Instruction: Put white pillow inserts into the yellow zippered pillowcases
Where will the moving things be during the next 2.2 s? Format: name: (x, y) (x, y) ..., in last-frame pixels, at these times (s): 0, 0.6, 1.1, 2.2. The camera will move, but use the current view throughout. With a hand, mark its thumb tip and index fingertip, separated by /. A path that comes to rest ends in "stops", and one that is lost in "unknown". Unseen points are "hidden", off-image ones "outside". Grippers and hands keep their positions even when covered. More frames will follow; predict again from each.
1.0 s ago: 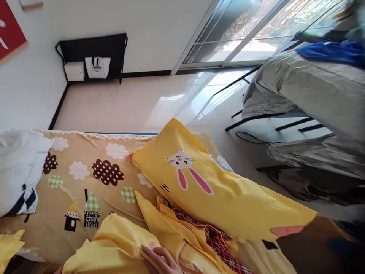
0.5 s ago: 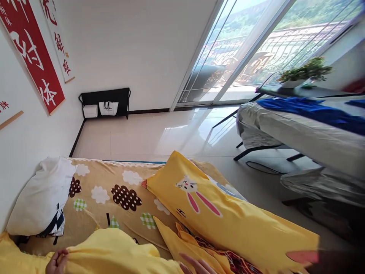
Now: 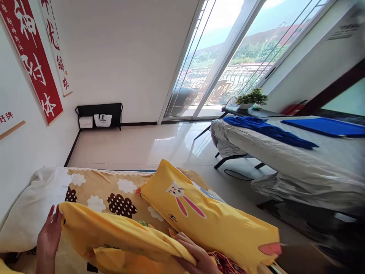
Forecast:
yellow zippered pillowcase with rabbit print: (123, 240) (139, 253) (135, 244) (177, 251)
left hand: (54, 215)/(54, 207) (132, 239)/(130, 241) (130, 217)/(123, 229) (145, 215)/(141, 218)
right hand: (170, 247)/(171, 245) (132, 221)/(134, 221) (142, 228)/(142, 214) (167, 235)/(177, 241)

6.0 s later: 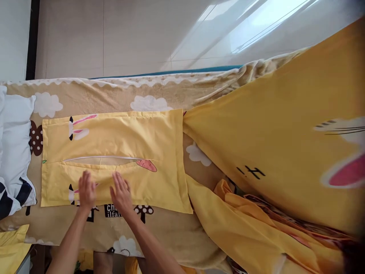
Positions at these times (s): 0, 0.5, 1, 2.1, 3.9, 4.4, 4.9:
yellow zippered pillowcase with rabbit print: (114, 161) (115, 155) (114, 146) (124, 149) (125, 168) stops
white pillow insert with navy patch: (2, 152) hidden hidden hidden hidden (140, 264) outside
left hand: (92, 181)/(90, 170) (54, 195)/(46, 188) (84, 132)/(80, 122) unknown
right hand: (112, 185)/(111, 173) (161, 191)/(165, 181) (128, 128)/(132, 118) (154, 132)/(161, 123) (178, 243)/(151, 220) (204, 259)/(187, 239) outside/(84, 224)

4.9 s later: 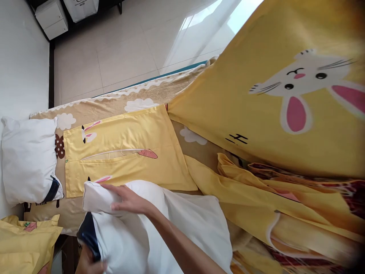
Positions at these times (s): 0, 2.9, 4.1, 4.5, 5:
yellow zippered pillowcase with rabbit print: (125, 151) (118, 126) (120, 132) (120, 134) (119, 136)
white pillow insert with navy patch: (160, 228) (150, 159) (150, 164) stops
left hand: (104, 237)/(103, 241) (97, 167)/(95, 163) (97, 169)/(87, 169) (93, 155)/(87, 149) (96, 157)/(93, 153)
right hand: (107, 207)/(101, 185) (101, 151)/(99, 152) (97, 177)/(90, 177) (111, 157)/(107, 153) (97, 158)/(95, 158)

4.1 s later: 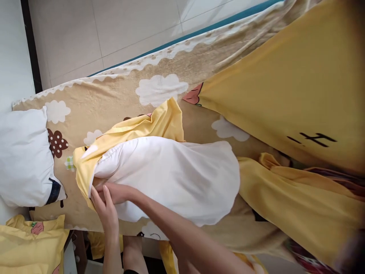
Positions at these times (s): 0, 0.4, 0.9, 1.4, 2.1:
yellow zippered pillowcase with rabbit print: (128, 133) (128, 134) (126, 141) (123, 129) (118, 132)
white pillow insert with navy patch: (171, 177) (168, 177) (168, 178) (169, 169) (170, 171)
left hand: (101, 185)/(88, 180) (94, 162)/(86, 154) (98, 172)/(94, 163) (110, 183)/(101, 170) (107, 188)/(102, 185)
right hand: (101, 193)/(92, 193) (116, 164)/(111, 157) (100, 168)/(96, 166) unknown

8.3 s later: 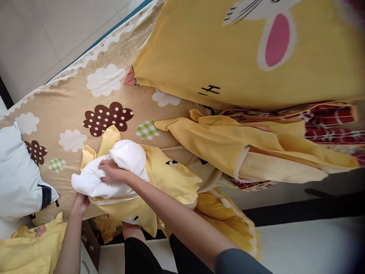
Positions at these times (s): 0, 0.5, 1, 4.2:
yellow zippered pillowcase with rabbit print: (151, 186) (151, 181) (152, 175) (74, 130)
white pillow insert with navy patch: (117, 174) (118, 178) (134, 194) (32, 72)
right hand: (101, 178)/(99, 174) (97, 172)/(106, 176) (105, 200)/(104, 199) (116, 118)/(122, 113)

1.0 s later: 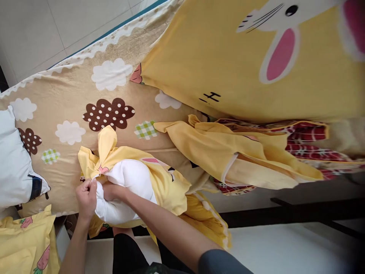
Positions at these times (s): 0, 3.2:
yellow zippered pillowcase with rabbit print: (148, 171) (76, 118)
white pillow insert with navy patch: (127, 189) (39, 45)
left hand: (94, 179)/(88, 193) (54, 146)/(52, 143)
right hand: (98, 193)/(97, 193) (121, 110)/(127, 107)

